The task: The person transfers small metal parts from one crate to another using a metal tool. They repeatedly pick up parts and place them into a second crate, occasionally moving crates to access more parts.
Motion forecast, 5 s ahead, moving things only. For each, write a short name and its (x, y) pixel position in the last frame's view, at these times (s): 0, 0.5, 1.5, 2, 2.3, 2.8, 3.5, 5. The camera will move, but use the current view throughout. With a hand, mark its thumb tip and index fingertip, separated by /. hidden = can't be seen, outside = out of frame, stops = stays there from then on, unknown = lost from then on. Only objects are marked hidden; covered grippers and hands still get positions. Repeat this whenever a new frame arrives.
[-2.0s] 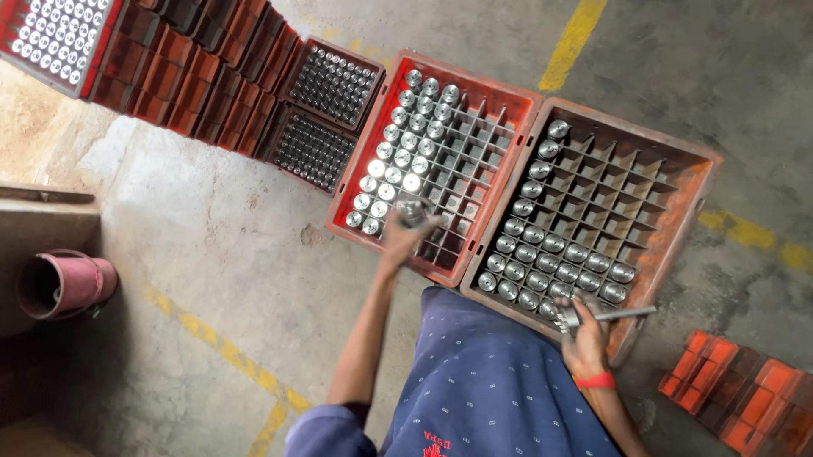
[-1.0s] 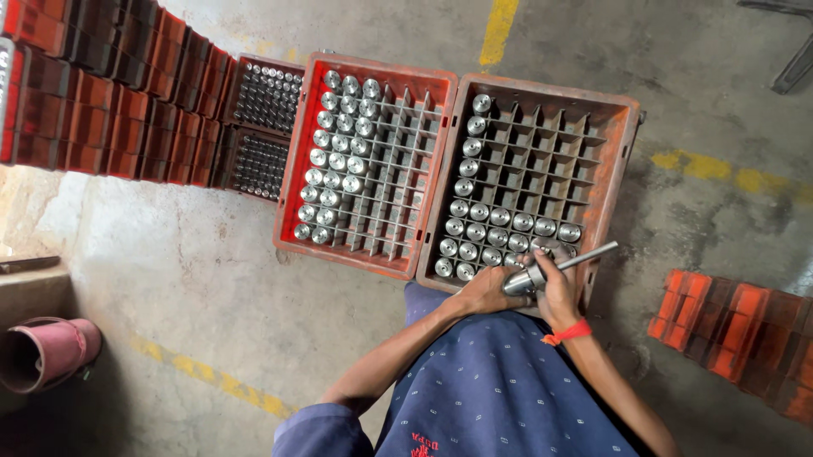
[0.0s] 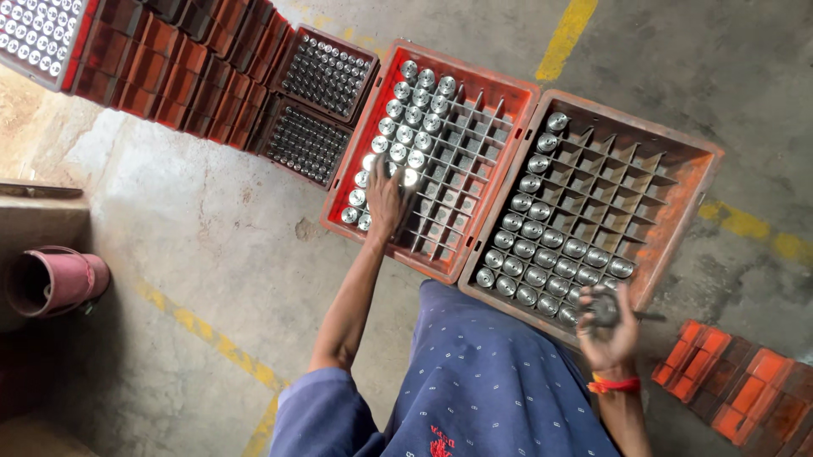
metal gauge tool with round head and rod handle: (615, 314) (579, 303) (654, 319) (621, 328) (610, 320) (594, 295) (664, 321) (591, 304)
shiny cylindrical metal part: (409, 178) (453, 223) (560, 223) stops
shiny cylindrical metal part: (417, 159) (417, 159) (417, 159) (417, 159) (418, 161) (520, 279) (562, 269) (585, 228)
shiny cylindrical metal part: (424, 141) (424, 141) (424, 141) (424, 141) (424, 141) (424, 141) (424, 141) (505, 246)
left hand: (418, 183)/(402, 167) (476, 223)/(471, 223) (550, 242)/(557, 211) (431, 170)/(417, 150) (427, 168)/(414, 144) (535, 288)/(528, 266) (567, 286)/(554, 259) (521, 265)/(515, 249)
right hand: (624, 288)/(602, 292) (564, 284)/(554, 285) (655, 295)/(644, 289) (623, 306)/(617, 299) (607, 300)/(600, 293) (587, 274)/(575, 267) (671, 298)/(654, 290) (576, 283)/(576, 279)

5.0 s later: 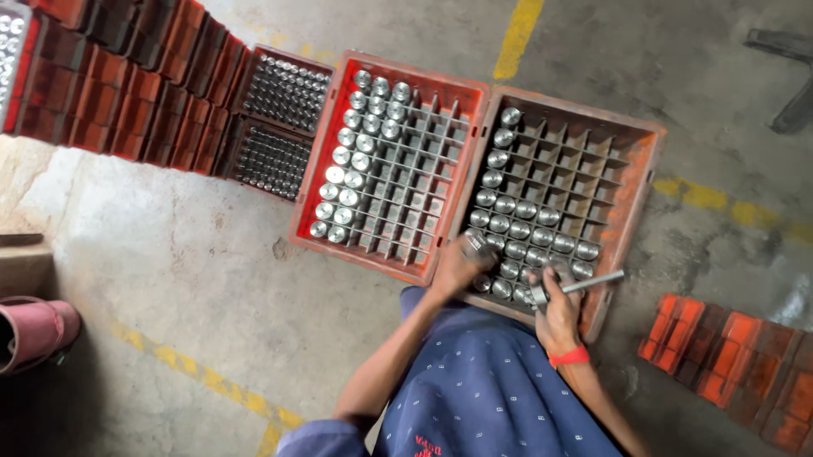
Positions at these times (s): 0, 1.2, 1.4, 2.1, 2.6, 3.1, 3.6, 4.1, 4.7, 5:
metal gauge tool with round head and rod handle: (564, 289) (632, 311) (623, 320) (586, 326) (566, 281) (583, 289) (623, 311) (599, 323) (571, 320) (553, 283)
shiny cylindrical metal part: (475, 242) (572, 226) stops
shiny cylindrical metal part: (390, 128) (390, 128) (390, 128) (385, 135) (504, 291) (535, 307) (598, 231) stops
shiny cylindrical metal part: (396, 110) (396, 110) (396, 110) (396, 110) (396, 110) (396, 110) (396, 110) (396, 110) (389, 134) (481, 261)
left hand: (493, 259)/(486, 244) (545, 245)/(567, 224) (479, 200)/(479, 186) (397, 143)/(376, 119) (511, 305)/(508, 282) (544, 327)/(537, 301) (570, 254)/(600, 230) (406, 124)/(388, 96) (403, 146)/(388, 125) (494, 276)/(490, 258)
right hand: (548, 271)/(547, 267) (623, 287)/(624, 281) (612, 295)/(609, 288) (573, 303)/(573, 298) (545, 263)/(546, 260) (566, 270)/(564, 271) (613, 288)/(612, 284) (588, 296)/(585, 290) (559, 295)/(557, 288) (536, 262)/(536, 262)

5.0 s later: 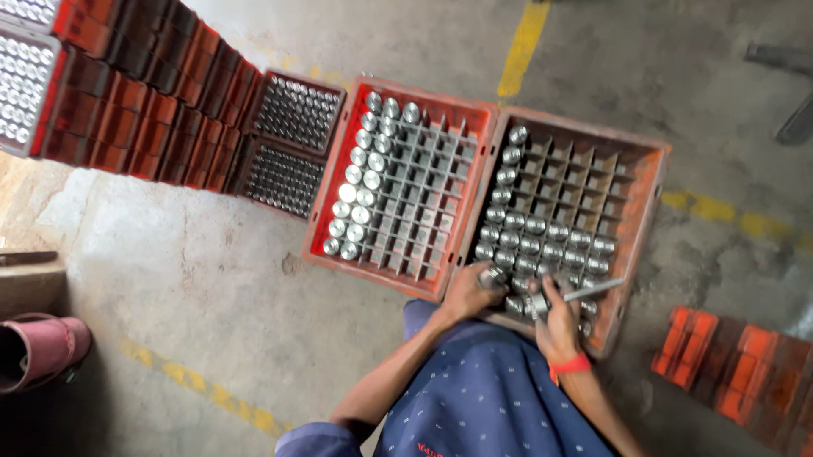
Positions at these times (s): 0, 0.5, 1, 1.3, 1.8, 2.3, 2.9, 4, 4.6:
metal gauge tool with round head and rod handle: (564, 298) (575, 297) (590, 301) (643, 310) (628, 353) (611, 367) (570, 296) (604, 307) (633, 312)
shiny cylindrical metal part: (492, 277) (531, 318) (547, 316) (519, 207) hidden hidden (520, 203) stops
shiny cylindrical metal part: (410, 113) (410, 113) (410, 113) (410, 113) (410, 113) (412, 117) (515, 312) (562, 322) (542, 208)
left hand: (504, 292)/(500, 274) (540, 340)/(536, 318) (554, 340)/(548, 321) (518, 231)/(514, 205) (434, 141)/(426, 121) (423, 124)/(403, 106) (524, 326)/(518, 305) (570, 345)/(566, 320) (530, 223)/(539, 204)
right hand: (546, 278)/(546, 277) (550, 283)/(548, 279) (569, 282)/(567, 279) (637, 283)/(638, 278) (620, 328)/(616, 322) (603, 339)/(601, 330) (546, 278)/(548, 271) (582, 291)/(581, 288) (620, 285)/(617, 280)

